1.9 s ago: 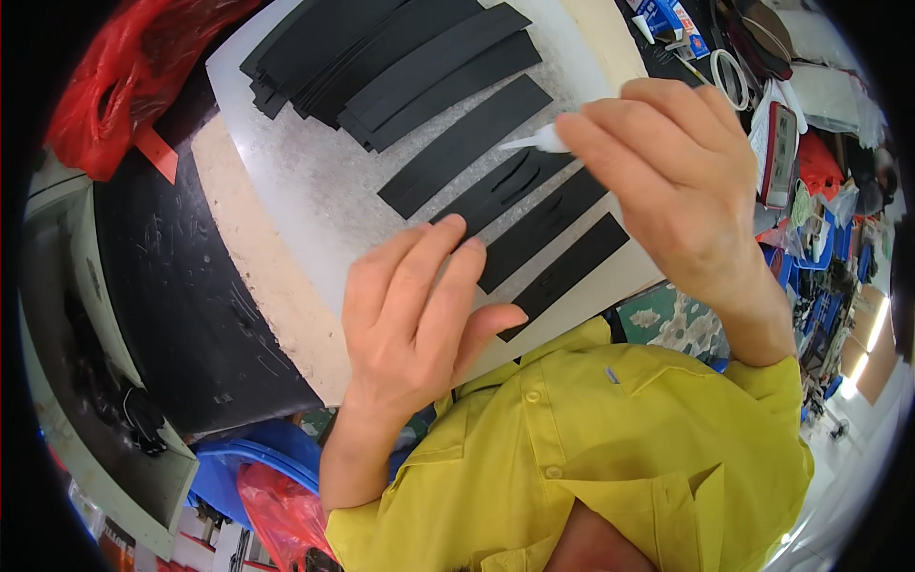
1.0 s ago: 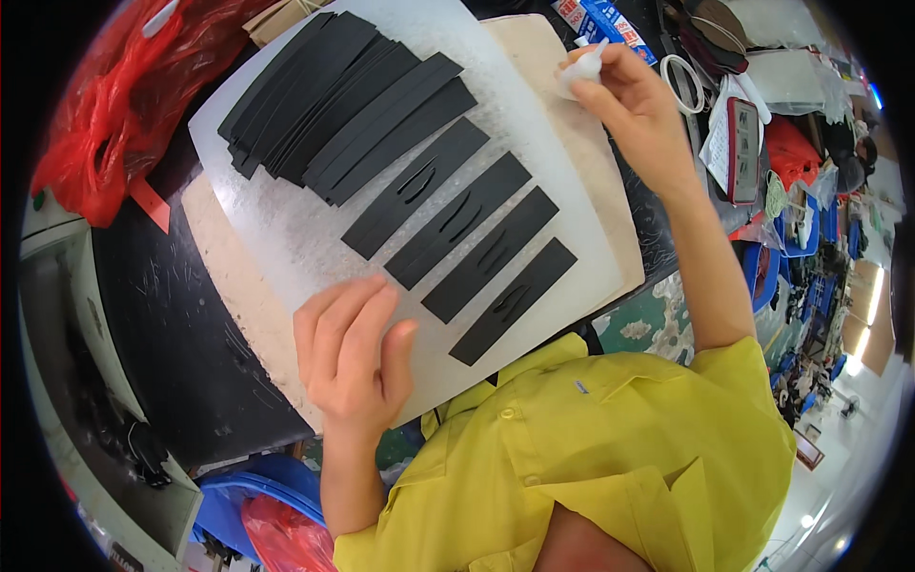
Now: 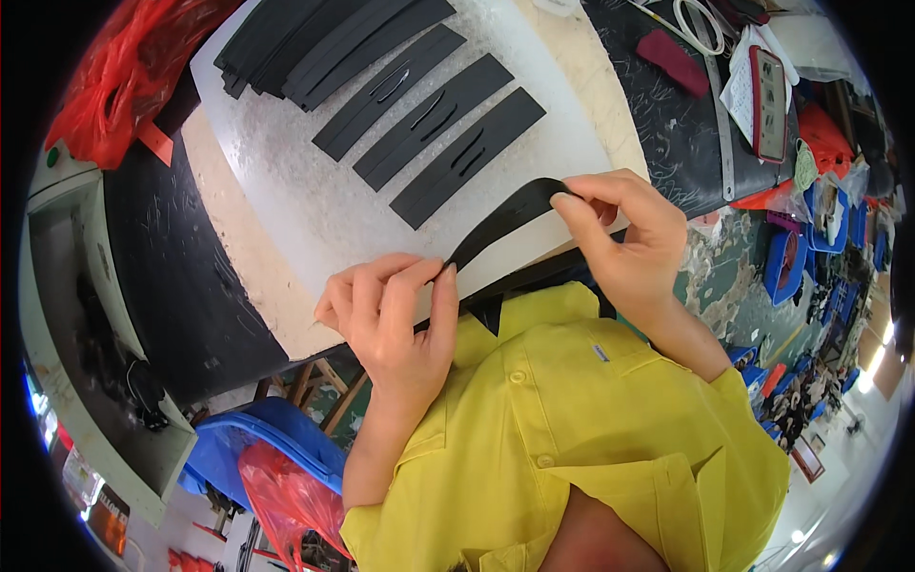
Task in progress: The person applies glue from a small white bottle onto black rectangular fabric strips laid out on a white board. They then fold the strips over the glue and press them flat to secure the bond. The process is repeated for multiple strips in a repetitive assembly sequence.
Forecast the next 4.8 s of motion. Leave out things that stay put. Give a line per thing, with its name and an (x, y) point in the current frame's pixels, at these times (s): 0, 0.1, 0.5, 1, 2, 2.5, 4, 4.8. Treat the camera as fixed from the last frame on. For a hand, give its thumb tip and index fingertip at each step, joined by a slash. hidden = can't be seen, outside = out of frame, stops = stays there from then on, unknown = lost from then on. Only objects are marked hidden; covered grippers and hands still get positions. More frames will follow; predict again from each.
black fabric strip: (467, 156) (467, 156) (467, 156) (467, 156) (467, 156) (485, 177) (465, 179) (461, 183)
left hand: (442, 272)/(435, 259) (442, 271)/(435, 267) (470, 266)/(473, 233) (467, 263)/(476, 233) (453, 249)/(429, 223) (420, 227)/(413, 217) (434, 237)/(450, 189) (381, 187)/(371, 156)
right hand: (558, 205)/(563, 191) (549, 211)/(550, 195) (545, 248)/(511, 212) (547, 253)/(508, 210) (545, 175)/(528, 147) (547, 166)/(533, 142) (526, 216)/(487, 170) (513, 96)/(476, 70)

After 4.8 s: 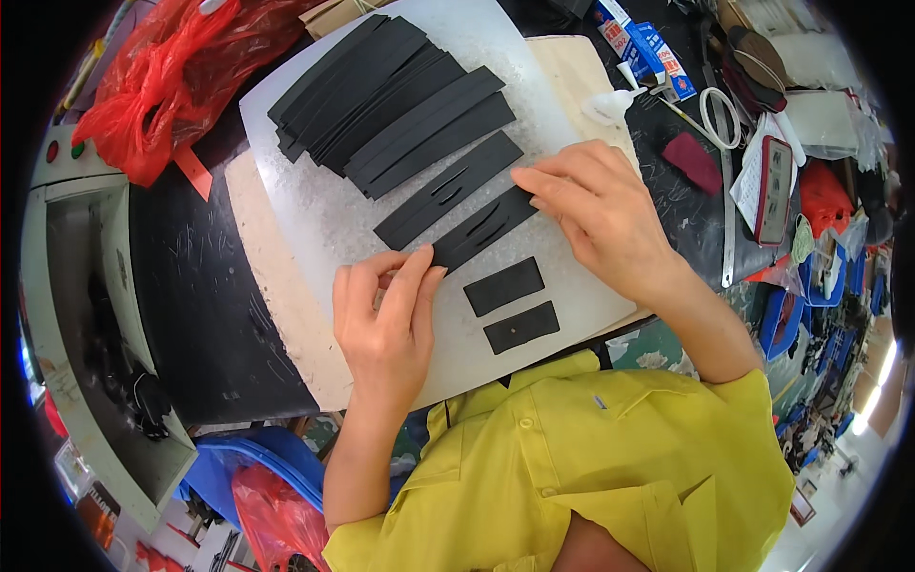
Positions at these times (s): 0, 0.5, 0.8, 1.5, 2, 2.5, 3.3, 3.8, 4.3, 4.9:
left hand: (428, 273)/(424, 248) (453, 256)/(449, 246) (478, 276)/(474, 244) (478, 272)/(483, 239) (462, 288)/(472, 255) (406, 243)/(396, 211) (438, 244)/(438, 205) (443, 241)/(438, 201) (431, 238)/(443, 198) (430, 238)/(442, 200)
right hand: (554, 203)/(527, 179) (530, 232)/(513, 211) (546, 263)/(518, 220) (542, 268)/(513, 225) (532, 275)/(513, 244) (518, 173)/(501, 148) (519, 222)/(474, 183) (521, 230)/(474, 182) (512, 236)/(481, 185) (505, 222)/(481, 193)

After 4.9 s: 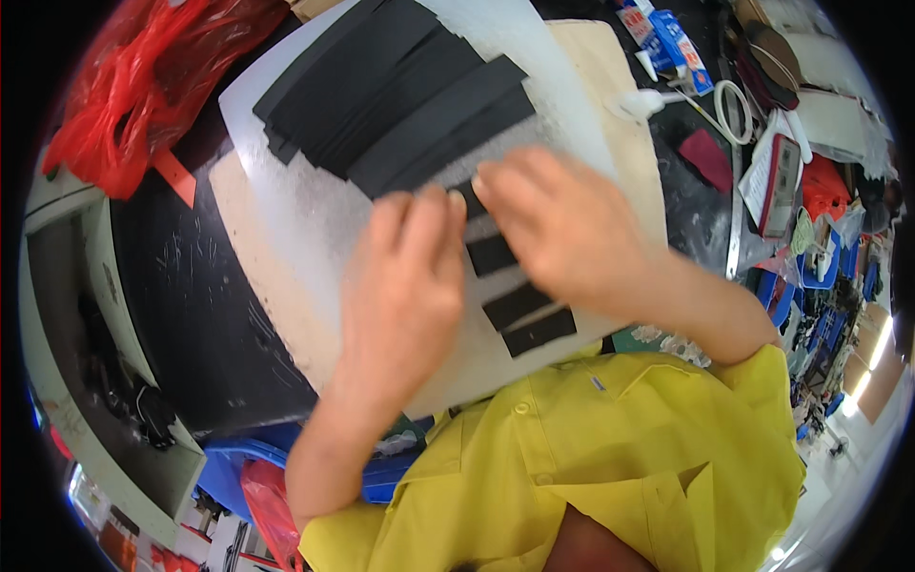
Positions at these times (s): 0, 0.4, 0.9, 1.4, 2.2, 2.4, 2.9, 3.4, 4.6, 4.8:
phone in red case: (779, 186) (779, 186) (772, 169) (747, 212) (703, 221) stops
banded bundle of tan strips: (315, 6) (315, 6) (315, 6) (315, 6) (315, 6) outside outside (156, 212) (187, 266) (187, 266)
left hand: (437, 241)/(450, 202) (414, 268)/(435, 236) (365, 341)/(356, 317) (388, 287)/(382, 260) (375, 168)/(378, 137) (399, 190)/(394, 160) (311, 176)/(301, 148) (89, 265)/(107, 208) (379, 197)/(372, 147) (369, 180)/(384, 135)
right hand: (517, 222)/(491, 192) (606, 288)/(606, 287) (743, 189)/(786, 183) (727, 245)/(779, 212) outside outside outside (411, 22)/(416, 8) (671, 248)/(679, 238) (634, 233)/(638, 218)

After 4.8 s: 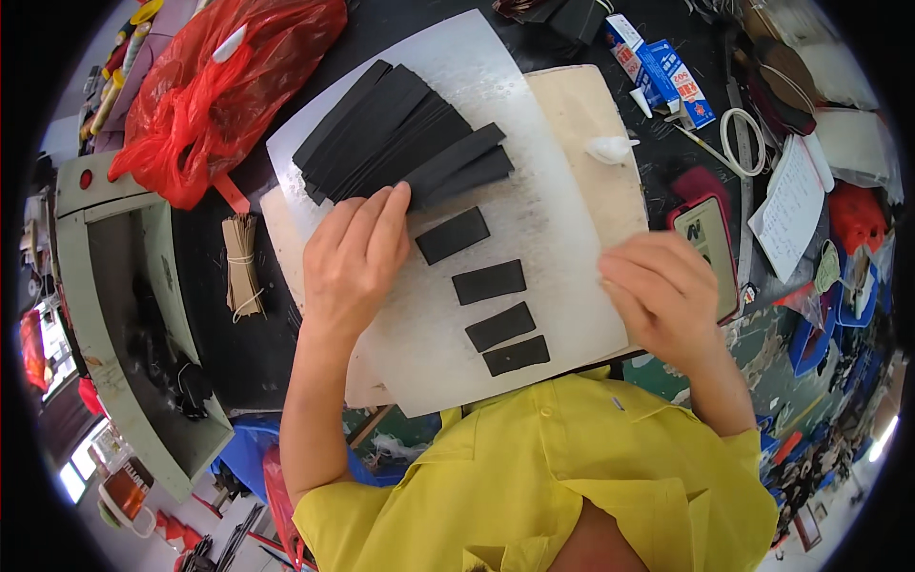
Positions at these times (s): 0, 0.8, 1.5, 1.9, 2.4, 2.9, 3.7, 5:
black fabric strip: (516, 355) (516, 355) (516, 355) (516, 355) (516, 355) (516, 355) (367, 324) hidden
black fabric strip: (500, 326) (500, 326) (500, 326) (500, 326) (497, 317) (491, 277) (366, 325) hidden
black fabric strip: (489, 282) (489, 282) (489, 282) (489, 282) (489, 282) (489, 282) (363, 329) hidden
black fabric strip: (452, 235) (452, 235) (452, 235) (474, 251) (489, 273) (489, 273) (366, 325) hidden
black fabric strip: hidden hidden (437, 185) (437, 185) (437, 185) (437, 185) (437, 185) (516, 335)
left hand: (390, 215)/(398, 183) (352, 195)/(356, 169) (434, 257)/(444, 238) (460, 267)/(462, 237) (483, 344)/(484, 330) (476, 304)/(473, 279) (357, 343)/(335, 314) (386, 220)/(382, 195)
right hand: (611, 272)/(609, 260) (372, 159)/(370, 150) (653, 335)/(663, 307) (542, 354)/(546, 341) (533, 382)/(542, 370) (607, 370)/(617, 358) (464, 305)/(458, 289) (518, 357)/(494, 346)

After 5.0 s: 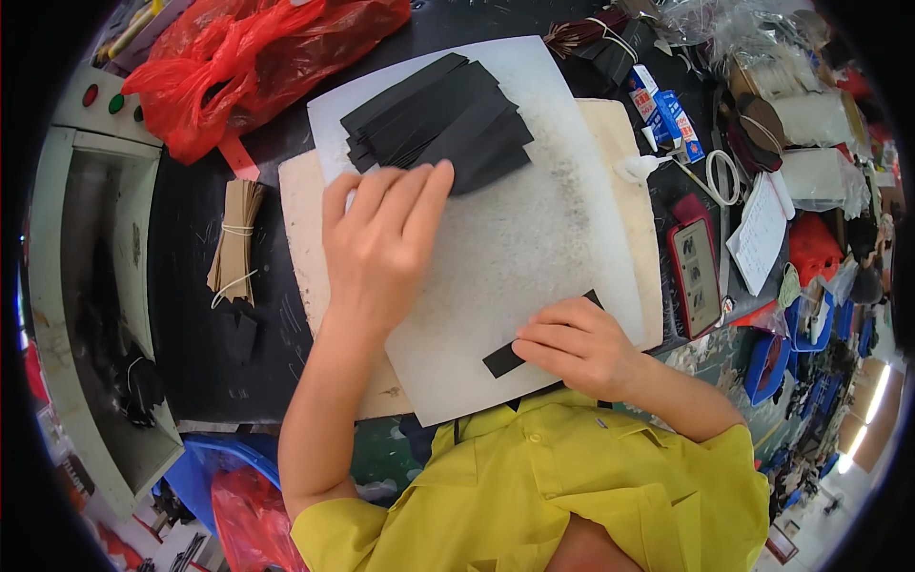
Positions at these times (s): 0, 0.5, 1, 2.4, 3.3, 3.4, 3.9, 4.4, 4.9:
small white glue bottle: (638, 167) (638, 167) (638, 167) (669, 225) (594, 344) (589, 344) (569, 345) (596, 335) (564, 345)
black fabric strip: hidden (503, 307) (508, 312) (523, 304) stops
black fabric strip: hidden (481, 264) (483, 238) (504, 267) stops
black fabric strip: hidden (461, 247) (479, 209) (490, 223) stops
left hand: (434, 203)/(443, 173) (411, 288)/(404, 258) (418, 245)/(424, 230) (531, 392)/(498, 285) (531, 438)/(500, 390) (530, 432)/(499, 388) (529, 423)/(501, 381) (527, 418)/(502, 378) (520, 412)/(497, 370)
right hand: (543, 358)/(525, 344) (534, 282)/(508, 269) (535, 274)/(514, 264) (654, 233)/(651, 198) (613, 353)/(607, 331) (613, 358)/(604, 333) (593, 365)/(588, 337) (612, 366)/(606, 329) (594, 366)/(590, 338)

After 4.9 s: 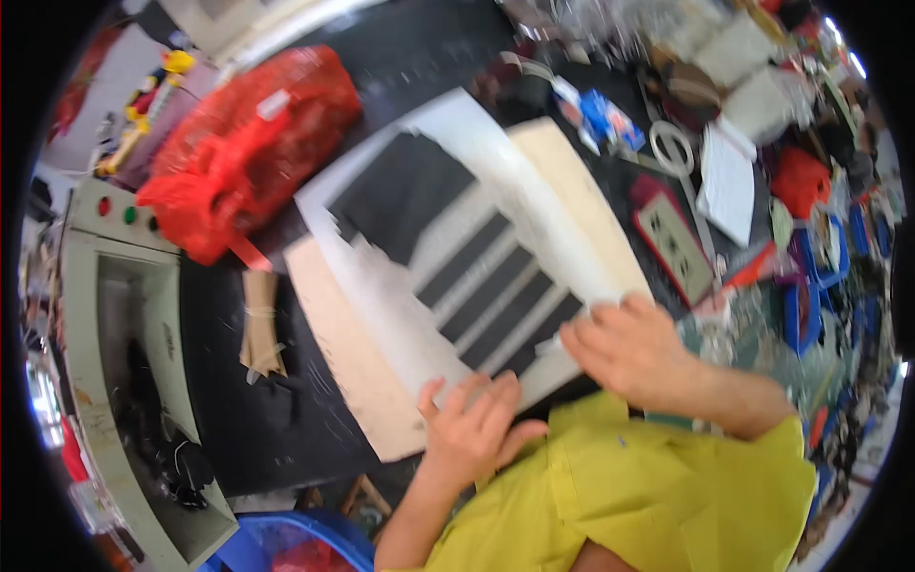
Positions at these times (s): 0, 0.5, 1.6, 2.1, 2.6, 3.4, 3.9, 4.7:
small white glue bottle: (558, 345) (565, 344) (560, 335) (575, 313) (546, 303) (512, 280) (489, 241) (489, 247)
left hand: (543, 424)/(511, 388) (552, 432)/(512, 393) (553, 436)/(517, 392) (555, 444)/(515, 395) (548, 418)/(508, 366) (528, 386)/(479, 338) (522, 377)/(473, 323) (455, 332)/(459, 303)
right hand: (597, 359)/(584, 335) (598, 364)/(587, 340) (601, 357)/(586, 333) (616, 334)/(590, 301) (588, 335)/(560, 304) (562, 311)/(532, 276) (545, 268)/(512, 234) (544, 272)/(511, 240)

